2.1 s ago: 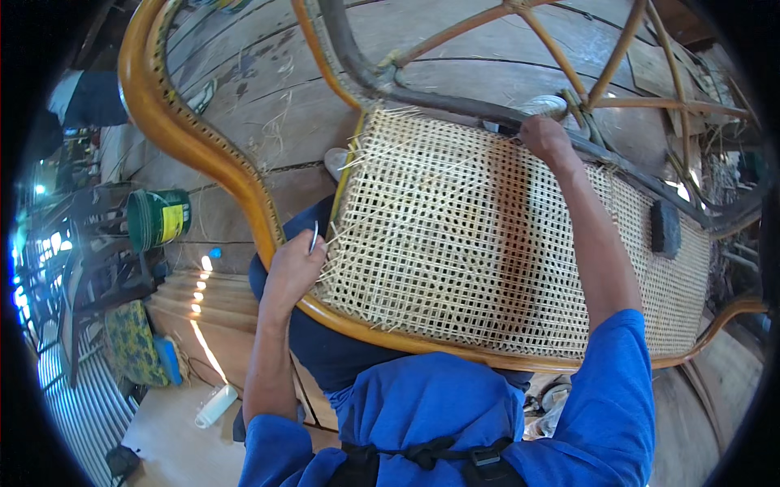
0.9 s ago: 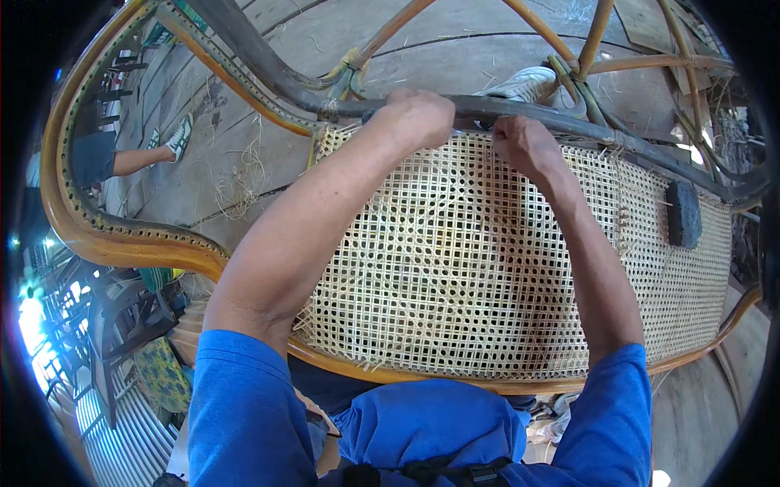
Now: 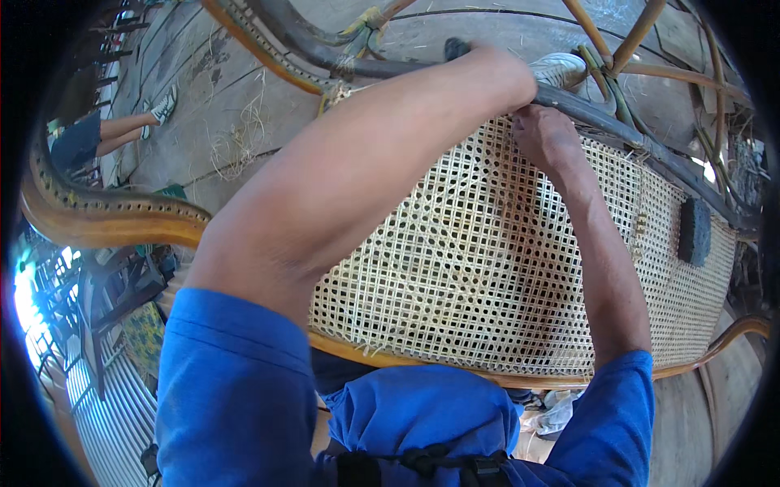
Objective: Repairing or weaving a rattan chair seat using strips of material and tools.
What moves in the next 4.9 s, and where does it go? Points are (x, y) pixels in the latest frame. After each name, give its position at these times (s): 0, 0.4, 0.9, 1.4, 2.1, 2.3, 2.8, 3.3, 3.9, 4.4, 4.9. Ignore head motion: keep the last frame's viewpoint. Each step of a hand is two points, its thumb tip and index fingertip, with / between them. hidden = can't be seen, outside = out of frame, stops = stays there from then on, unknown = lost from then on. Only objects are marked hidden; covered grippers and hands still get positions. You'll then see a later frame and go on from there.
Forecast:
small knife with dark wrapped handle: (458, 50) (467, 94) (416, 121) (408, 77) (398, 80) (331, 112) (271, 170) (393, 82) (386, 116) (338, 124) (439, 122)
thin rattan strip: hidden hidden (440, 129) (446, 126) (453, 122) (455, 121) (420, 132) (573, 118) (573, 116) (588, 120) (604, 125)
left hand: (486, 98)/(487, 100) (465, 105)/(452, 95) (419, 138)/(395, 140) (466, 108)/(463, 107) (461, 108)/(452, 104) (419, 116)/(399, 114) (389, 137)/(354, 144) (457, 111)/(456, 112) (454, 126)/(454, 126) (422, 123)/(405, 118) (442, 132)/(427, 142)
right hand: (521, 118)/(515, 117) (513, 106)/(513, 106) (476, 120)/(480, 111) (514, 119)/(516, 119) (505, 117)/(497, 103) (510, 121)/(500, 104) (467, 108)/(457, 95) (498, 122)/(502, 116) (493, 119)/(498, 118) (497, 115)/(495, 109) (524, 111)/(522, 106)

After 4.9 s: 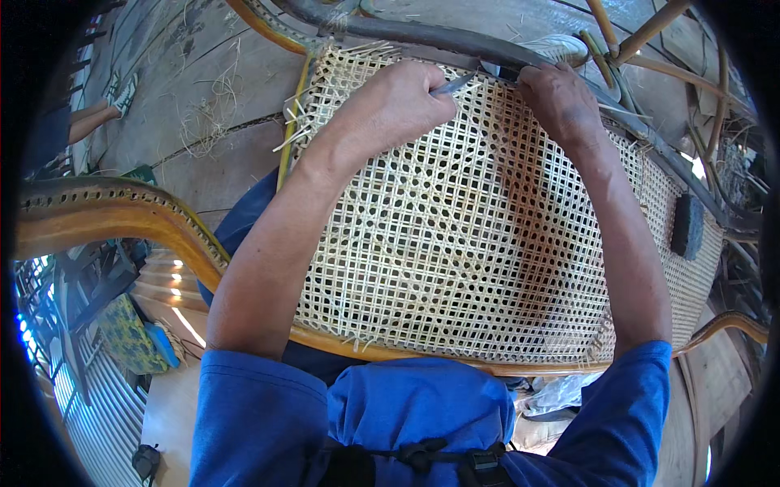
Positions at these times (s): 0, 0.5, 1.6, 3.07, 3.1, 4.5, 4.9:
small knife with dark wrapped handle: (444, 89) (397, 129) (327, 228) (304, 245) (310, 239) (234, 217) (349, 168)
thin rattan strip: (615, 111) (484, 89) (405, 141) (399, 158) (409, 149) hidden (543, 83)
left hand: (447, 100)/(428, 111) (463, 114)/(438, 119) (312, 235)/(306, 230) (309, 257)/(302, 251) (311, 252)/(305, 248) (246, 215)/(243, 211) (373, 138)/(371, 146)
right hand: (532, 86)/(529, 82) (531, 76)/(536, 74) (542, 79)/(544, 84) (534, 86)/(527, 93) (536, 87)/(527, 92) (387, 114)/(383, 107) (587, 31)/(556, 26)

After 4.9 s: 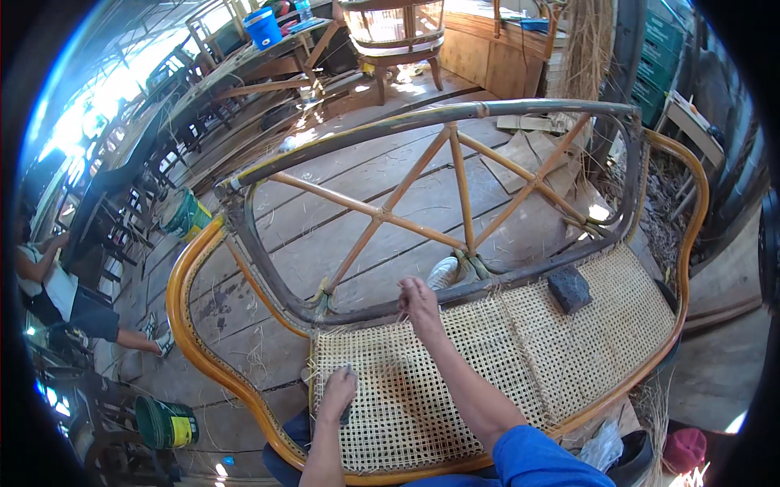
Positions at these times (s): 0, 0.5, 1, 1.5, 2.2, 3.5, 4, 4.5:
small knife with dark wrapped handle: (345, 392) (361, 390) (359, 391) (392, 347) (344, 335) (306, 356) (340, 342) (312, 357)
thin rattan strip: (401, 314) (451, 272) (422, 277) (386, 314) (410, 317) (371, 339) (406, 319) hidden
left hand: (352, 374)/(353, 379) (360, 368)/(369, 372) (360, 368)/(369, 374) (399, 327)/(401, 336) (372, 335)/(374, 336) (356, 343)/(348, 347) (372, 341)/(375, 342) (351, 349)/(349, 353)
right hand: (403, 279)/(395, 286) (449, 283)/(444, 282) (422, 287)/(420, 286) (384, 293)/(383, 292) (410, 332)/(414, 333) (377, 340)/(387, 340) (400, 342)/(405, 341) (396, 340)/(389, 334)

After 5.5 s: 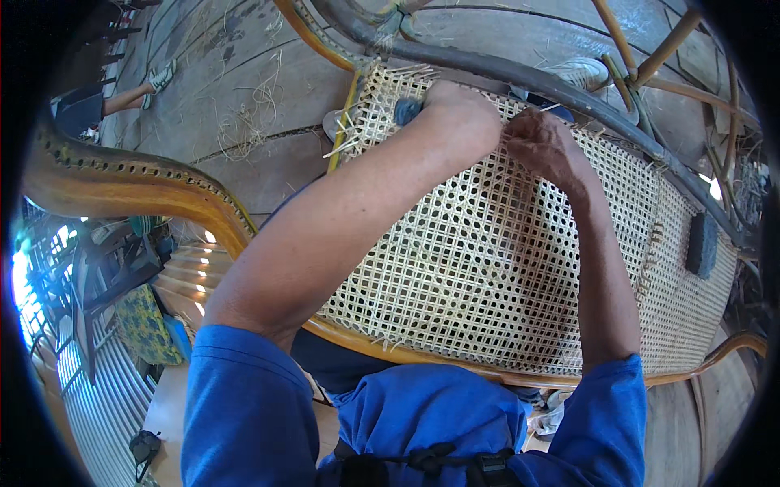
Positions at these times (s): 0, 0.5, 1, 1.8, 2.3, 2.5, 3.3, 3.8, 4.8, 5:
small knife with dark wrapped handle: (409, 111) (381, 114) (439, 124) (460, 149) (430, 173) (386, 213) (335, 236) (329, 227) (428, 162) (432, 134)
thin rattan strip: hidden hidden (478, 122) (525, 131) (464, 141) (430, 164) (395, 185) (345, 148) (478, 77) (472, 138)
left hand: (468, 129)/(469, 130) (444, 122)/(443, 120) (437, 132)/(415, 137) (502, 124)/(495, 150) (415, 182)/(395, 188) (372, 217)/(358, 220) (367, 202)/(358, 224) (333, 183)/(347, 192) (470, 122)/(467, 138) (423, 136)/(412, 141)
right hand: (513, 141)/(520, 148) (486, 120)/(489, 121) (539, 122)/(535, 115) (547, 128)/(549, 120) (525, 119)/(516, 115) (526, 124)/(520, 118) (413, 156)/(419, 154) (407, 180)/(404, 160) (497, 95)/(492, 86) (486, 147)/(495, 152)

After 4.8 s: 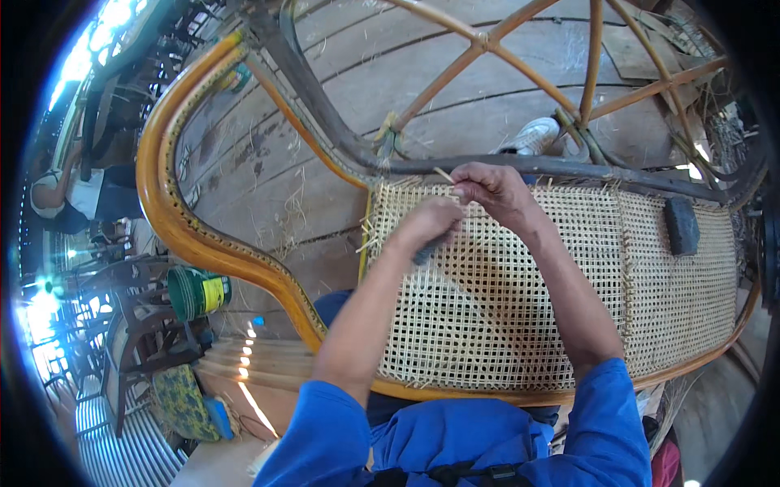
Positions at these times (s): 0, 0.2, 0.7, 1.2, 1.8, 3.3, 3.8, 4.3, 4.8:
small knife with dark wrapped handle: (430, 245) (429, 223) (395, 205) (402, 202) (313, 226) (308, 250) (382, 211) (372, 222) (303, 257)
thin rattan strip: (446, 177) (458, 220) (474, 218) (475, 221) (411, 225) (410, 240) (430, 233) (448, 227) (414, 240)
left hand: (455, 209)/(455, 221) (424, 227)/(417, 232) (436, 215)/(438, 216) (439, 218)/(440, 220) (393, 227)/(371, 223) (393, 240)/(375, 242) (431, 228)/(426, 230) (428, 231)/(421, 229) (386, 244)/(367, 248)
right hand: (460, 186)/(458, 180) (469, 224)/(477, 226) (484, 220)/(493, 223) (488, 221)/(493, 227) (421, 220)/(421, 217) (417, 235)/(415, 225) (459, 233)/(469, 239) (451, 228)/(454, 223) (462, 218)/(466, 214)

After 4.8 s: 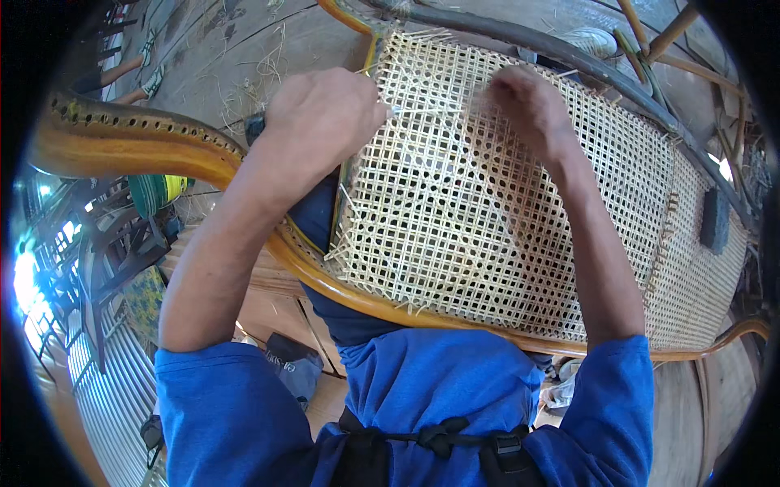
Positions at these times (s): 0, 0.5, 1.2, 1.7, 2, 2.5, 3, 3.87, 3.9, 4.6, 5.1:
small knife with dark wrapped handle: (258, 128) (429, 113) (407, 186) (368, 199) (349, 198) (322, 187) (424, 127) (422, 113) (368, 120) (364, 86) (372, 67)
thin rattan strip: (429, 111) (480, 104) (424, 130) (403, 152) (375, 177) (412, 139) (559, 77) (458, 111) (459, 112) (472, 116) (473, 114)
left hand: (388, 111)/(356, 114) (429, 125)/(403, 120) (387, 198)/(382, 195) (364, 209)/(353, 204) (365, 210)/(351, 212) (343, 191)/(337, 189) (419, 134)/(402, 137) (398, 119)/(384, 122) (398, 116)/(387, 120) (424, 106)/(425, 104) (422, 110)/(426, 109)
right hand: (495, 97)/(500, 94) (513, 113)/(518, 108) (498, 103)/(498, 92) (452, 114)/(444, 105) (395, 171)/(396, 164) (488, 105)/(482, 94) (569, 82)/(561, 86) (486, 123)/(491, 119) (484, 124)/(491, 121) (479, 116)/(490, 122) (474, 125)/(490, 131)

